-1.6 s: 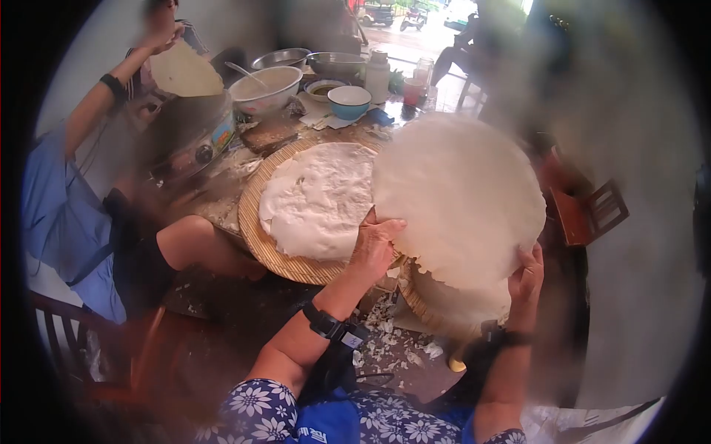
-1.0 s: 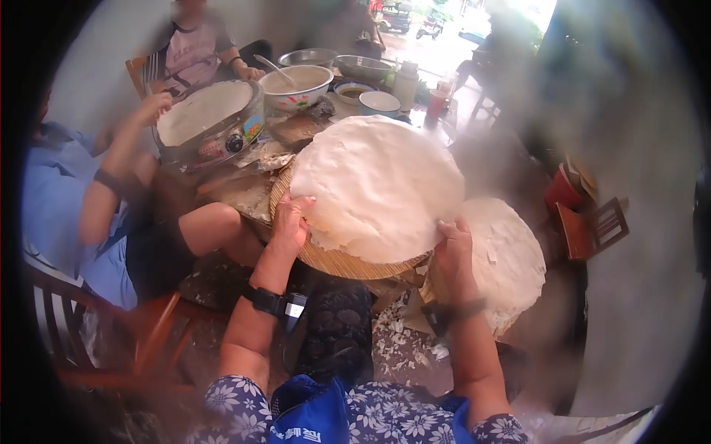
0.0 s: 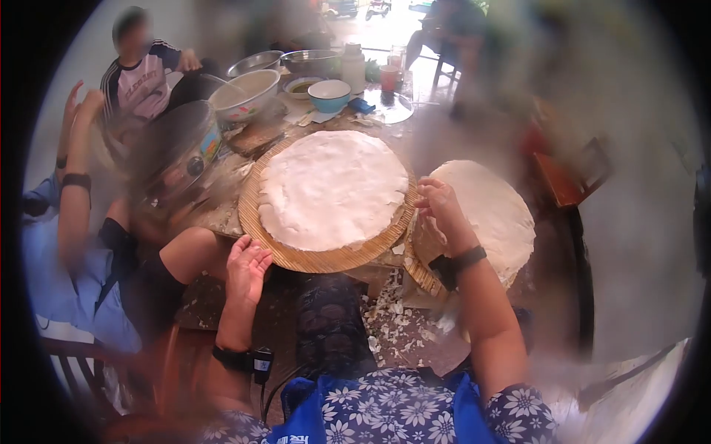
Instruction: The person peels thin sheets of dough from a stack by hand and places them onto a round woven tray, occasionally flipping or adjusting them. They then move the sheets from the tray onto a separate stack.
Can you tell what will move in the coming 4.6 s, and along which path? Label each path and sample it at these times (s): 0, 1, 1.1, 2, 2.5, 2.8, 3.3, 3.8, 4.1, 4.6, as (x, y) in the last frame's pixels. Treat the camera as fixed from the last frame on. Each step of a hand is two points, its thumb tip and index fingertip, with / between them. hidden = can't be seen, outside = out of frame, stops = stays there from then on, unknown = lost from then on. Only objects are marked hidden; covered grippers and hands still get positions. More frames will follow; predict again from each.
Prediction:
left hand: (256, 247)/(250, 235) (286, 254)/(279, 243) (286, 254)/(278, 242) (318, 228)/(319, 228) (314, 239)/(313, 235) (311, 244)/(310, 241) (300, 248)/(287, 239) (286, 248)/(276, 235) (419, 258)/(414, 241) (437, 231)/(422, 211)
right hand: (424, 186)/(419, 184) (417, 201)/(413, 199) (408, 207)/(402, 204) (399, 198)/(393, 198) (390, 208)/(389, 209) (402, 213)/(398, 210) (509, 217)/(505, 213) (554, 231)/(551, 228) (549, 244)/(544, 244) (532, 248)/(531, 249)

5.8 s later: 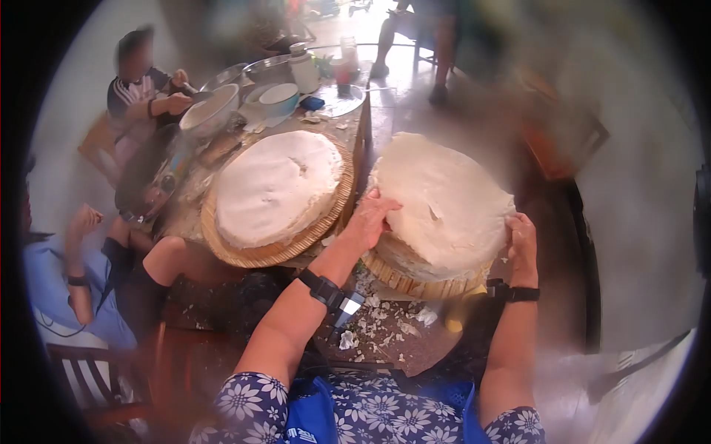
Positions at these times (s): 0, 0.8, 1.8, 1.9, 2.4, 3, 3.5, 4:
thin round dough sheet: (442, 202) (273, 174) (284, 171) (284, 171) (270, 164) (275, 187) stops
left hand: (399, 204)/(391, 194) (272, 222)/(265, 211) (228, 214)/(239, 208) (232, 214)/(239, 207) (218, 218)/(224, 212) (231, 224)/(228, 218) (233, 227)/(228, 222) (235, 231)/(229, 228)
right hand: (507, 218)/(505, 215) (356, 122)/(358, 115) (307, 153)/(310, 146) (301, 145)/(303, 137) (309, 155)/(306, 147) (320, 171)/(322, 162) (363, 180)/(365, 170) (441, 200)/(440, 192)

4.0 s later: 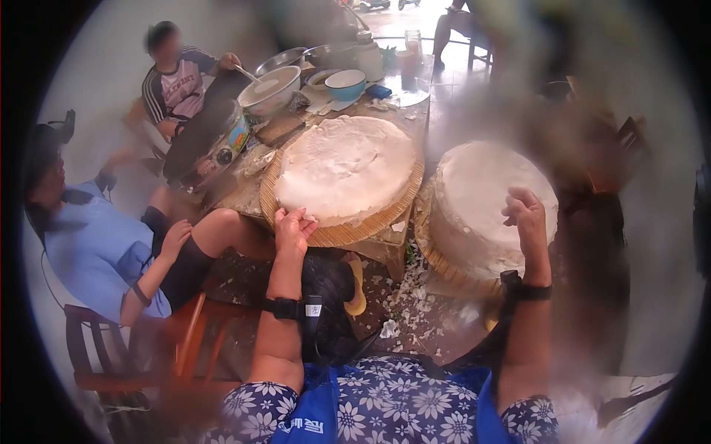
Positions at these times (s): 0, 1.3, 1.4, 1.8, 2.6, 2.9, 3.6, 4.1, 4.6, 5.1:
thin round dough sheet: (494, 198) (494, 198) (494, 198) (494, 198) (494, 198) (509, 196) (525, 184) (522, 192) (409, 144) (338, 172)
left hand: (301, 208)/(294, 204) (388, 230)/(372, 198) (389, 230)/(372, 199) (416, 223)/(418, 204) (449, 194)/(441, 184) (448, 187)/(446, 181) (493, 155)/(486, 147) (491, 193)/(482, 170) (354, 176)/(348, 154) (291, 200)/(287, 193)
right hand: (511, 198)/(509, 190) (554, 215)/(549, 207) (554, 214)/(549, 207) (573, 222)/(569, 218) (552, 227)/(550, 227) (552, 226)/(550, 227) (566, 222)/(559, 225) (565, 216)/(567, 205) (494, 160)/(492, 140) (402, 136)/(401, 123)

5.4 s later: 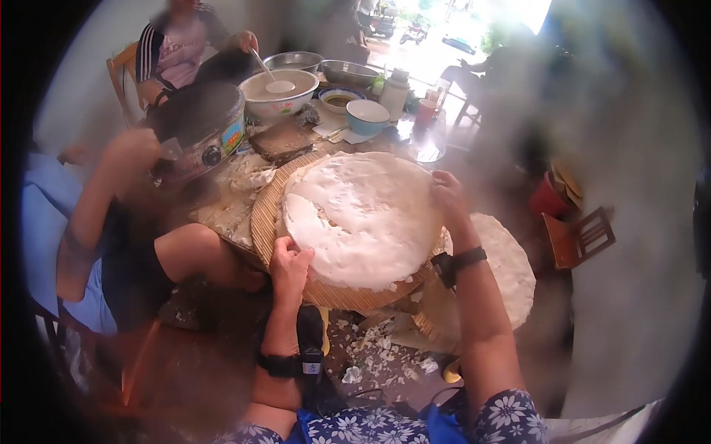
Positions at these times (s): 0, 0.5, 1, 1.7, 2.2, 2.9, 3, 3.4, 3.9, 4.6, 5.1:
left hand: (310, 248)/(299, 240) (310, 248)/(300, 240) (310, 249)/(303, 242) (313, 252)/(307, 242) (305, 250)/(285, 233) (425, 290)/(425, 262) (425, 291)/(425, 262) (462, 312)/(471, 301) (452, 331)/(456, 329) (455, 305)/(445, 282) (457, 298)/(444, 281)
right hand: (433, 189)/(431, 173) (425, 200)/(428, 189) (483, 264)/(484, 253) (521, 296)/(521, 289) (529, 304)/(531, 296) (534, 309)/(534, 302) (534, 309)/(535, 302) (532, 309)/(534, 302) (525, 307)/(526, 301) (533, 302)/(531, 300) (531, 302)/(532, 300)

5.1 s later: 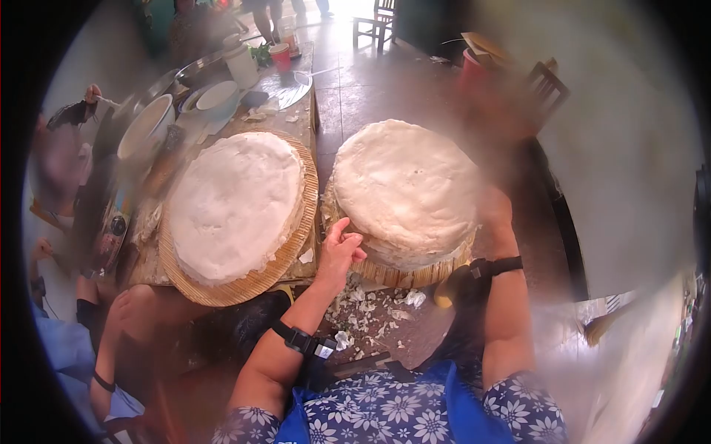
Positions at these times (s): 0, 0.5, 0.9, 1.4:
right hand: (479, 197)/(481, 193) (468, 198)/(469, 190) (421, 227)/(424, 209) (398, 244)/(399, 224)

